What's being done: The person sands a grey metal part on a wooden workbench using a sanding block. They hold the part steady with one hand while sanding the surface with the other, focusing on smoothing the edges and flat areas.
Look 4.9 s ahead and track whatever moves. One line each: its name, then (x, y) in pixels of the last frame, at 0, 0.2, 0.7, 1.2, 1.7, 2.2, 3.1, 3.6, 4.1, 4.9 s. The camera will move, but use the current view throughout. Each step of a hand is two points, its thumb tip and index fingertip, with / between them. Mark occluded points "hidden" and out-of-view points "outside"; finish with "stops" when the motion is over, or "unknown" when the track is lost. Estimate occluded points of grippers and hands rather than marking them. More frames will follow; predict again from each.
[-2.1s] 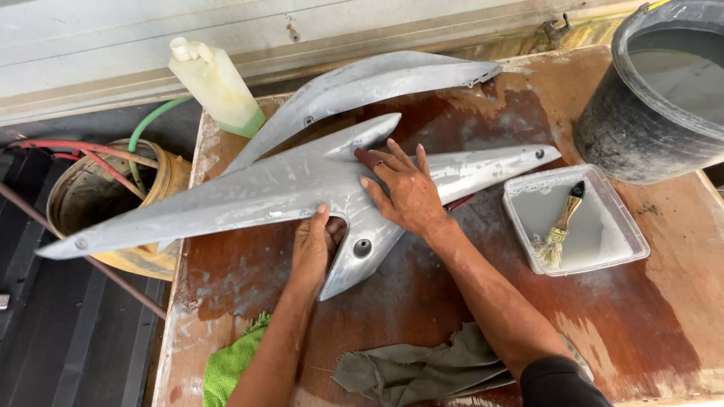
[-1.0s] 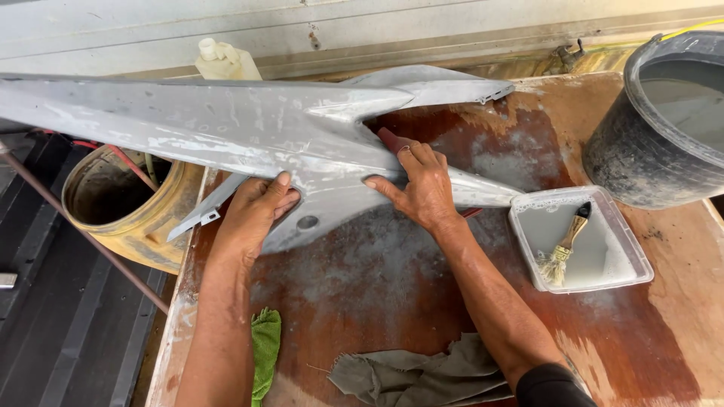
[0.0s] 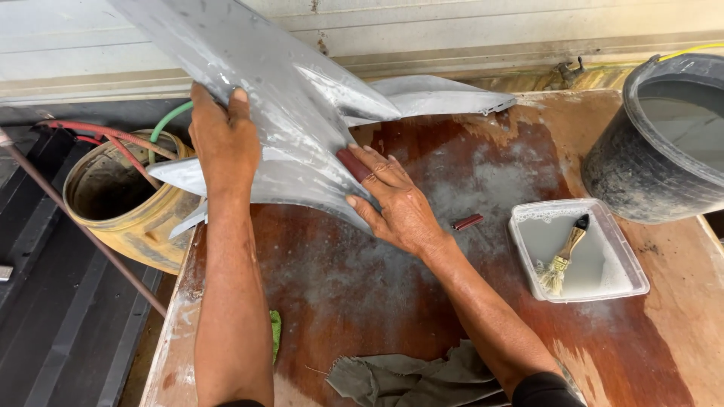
grey forked fairing panel: (296, 138) (294, 141) (279, 155) (285, 135) (317, 109) (375, 168) (364, 215) (368, 217) (351, 229) (349, 219)
dark red sanding block: (354, 165) (350, 170) (327, 193) (324, 196) (331, 199) (337, 220) (352, 236) (353, 236) (368, 214) (367, 261)
left hand: (237, 93)/(201, 81) (237, 94)/(205, 80) (230, 95)/(208, 80) (226, 61)/(200, 34) (284, 21)/(282, 27) (365, 124)/(372, 99) (391, 182)/(394, 174) (386, 181)/(392, 176) (350, 209)/(348, 188) (351, 207)/(346, 186)
right hand: (348, 197)/(345, 162) (345, 211)/(341, 169) (330, 234)/(325, 201) (327, 242)/(315, 192) (341, 242)/(321, 193) (347, 252)/(327, 224) (358, 262)/(377, 260) (362, 261)/(371, 257) (374, 229)/(376, 230) (364, 270)/(359, 261)

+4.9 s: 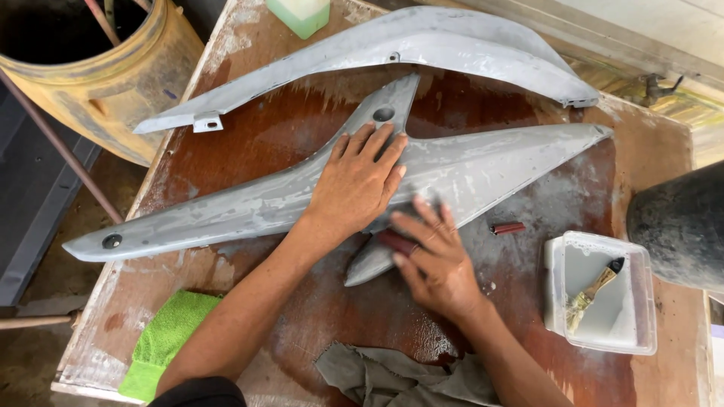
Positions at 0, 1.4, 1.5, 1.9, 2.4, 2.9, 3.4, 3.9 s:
dark red sanding block: (397, 242) (375, 265) (400, 243) (402, 250) (376, 280) (390, 263) (387, 270) (419, 240)
right hand: (391, 252)/(385, 237) (369, 273)/(364, 271) (393, 250)/(389, 245) (397, 258)/(391, 249) (372, 289)/(363, 279) (386, 271)/(383, 266) (384, 278)/(383, 276) (408, 243)/(408, 241)

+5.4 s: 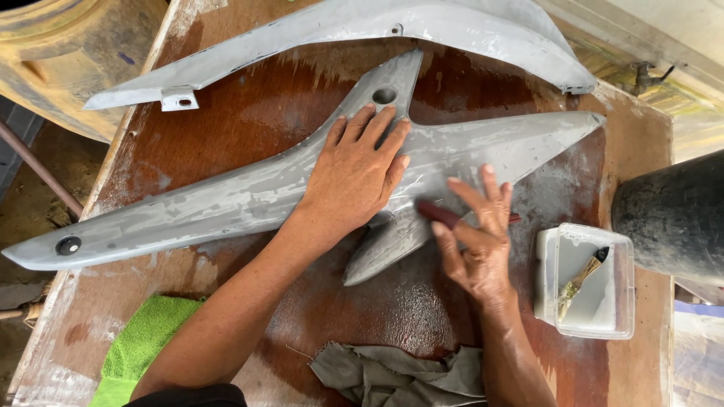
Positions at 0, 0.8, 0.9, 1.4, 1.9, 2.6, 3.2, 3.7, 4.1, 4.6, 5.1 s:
dark red sanding block: (439, 214) (452, 210) (433, 214) (445, 210) (432, 212) (424, 218) (398, 242) (414, 228) (401, 237) (368, 270) (400, 236)
left hand: (403, 161)/(403, 123) (404, 159)/(405, 121) (405, 161)/(406, 123) (406, 162)/(408, 124) (395, 147)/(401, 129) stops
right hand: (433, 216)/(428, 208) (446, 216)/(441, 204) (426, 220)/(428, 224) (438, 215)/(436, 209) (423, 218)/(423, 212) (416, 223)/(412, 215) (390, 248)/(385, 251) (405, 233)/(405, 233) (392, 242)/(390, 241) (364, 280)/(357, 271) (388, 245)/(391, 230)

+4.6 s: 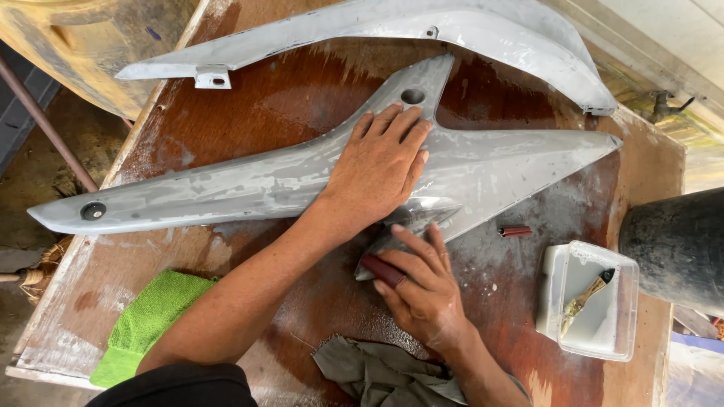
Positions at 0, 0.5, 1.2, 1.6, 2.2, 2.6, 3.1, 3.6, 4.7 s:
dark red sanding block: (382, 270) (417, 240) (420, 241) (448, 229) (428, 243) (420, 253) (396, 267) (392, 274) (389, 271)
right hand: (377, 279)/(371, 270) (405, 247)/(408, 233) (413, 245)/(416, 234) (440, 235)/(441, 227) (418, 246)/(417, 238) (406, 258)/(407, 246) (391, 277)/(386, 262) (388, 282)/(387, 270) (382, 277)/(379, 263)

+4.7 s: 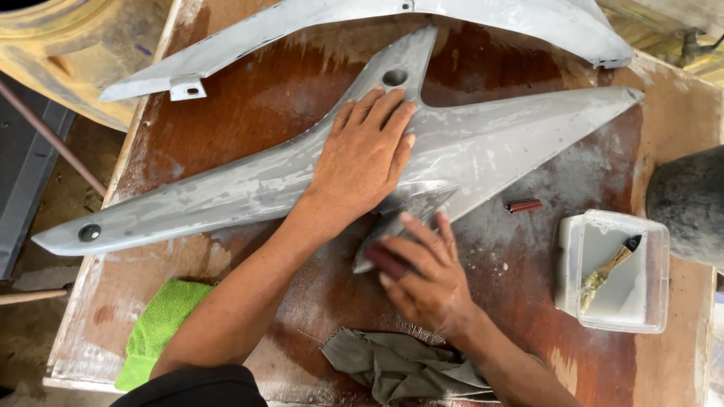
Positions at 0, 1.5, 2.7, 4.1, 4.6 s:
dark red sanding block: (387, 261) (408, 231) (420, 219) (389, 252) (401, 244)
left hand: (410, 139)/(410, 106) (411, 137)/(411, 105) (416, 145)/(410, 106) (419, 156)/(409, 104) (420, 157)/(410, 105)
right hand: (380, 268)/(377, 254) (401, 241)/(401, 222) (415, 231)/(415, 216) (383, 263)/(378, 242) (394, 254)/(392, 235)

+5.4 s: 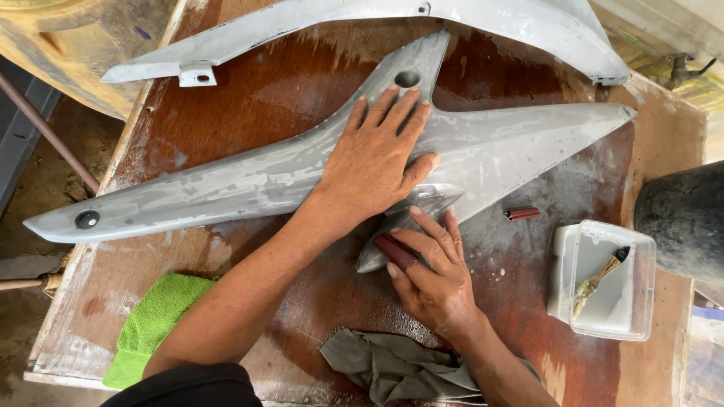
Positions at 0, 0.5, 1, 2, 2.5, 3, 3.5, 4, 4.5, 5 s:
dark red sanding block: (395, 251) (389, 258) (393, 243) (393, 255) (429, 229) (464, 216) (589, 218) (597, 271) (617, 267) (468, 215)
left hand: (430, 160)/(423, 107) (435, 156)/(422, 107) (435, 156)/(424, 106) (434, 155)/(423, 105) (439, 157)/(425, 106) (440, 165)/(435, 111) (488, 228)/(498, 191) (592, 312)/(604, 281) (587, 288)/(571, 271) (436, 166)/(442, 147)
right hand: (388, 263)/(386, 246) (384, 263)/(378, 257) (393, 255)/(390, 250) (387, 261)/(379, 253) (423, 232)/(419, 231) (456, 226)/(454, 215) (571, 226)/(573, 243) (580, 284)/(588, 277) (615, 276)/(617, 266) (457, 229)/(459, 231)

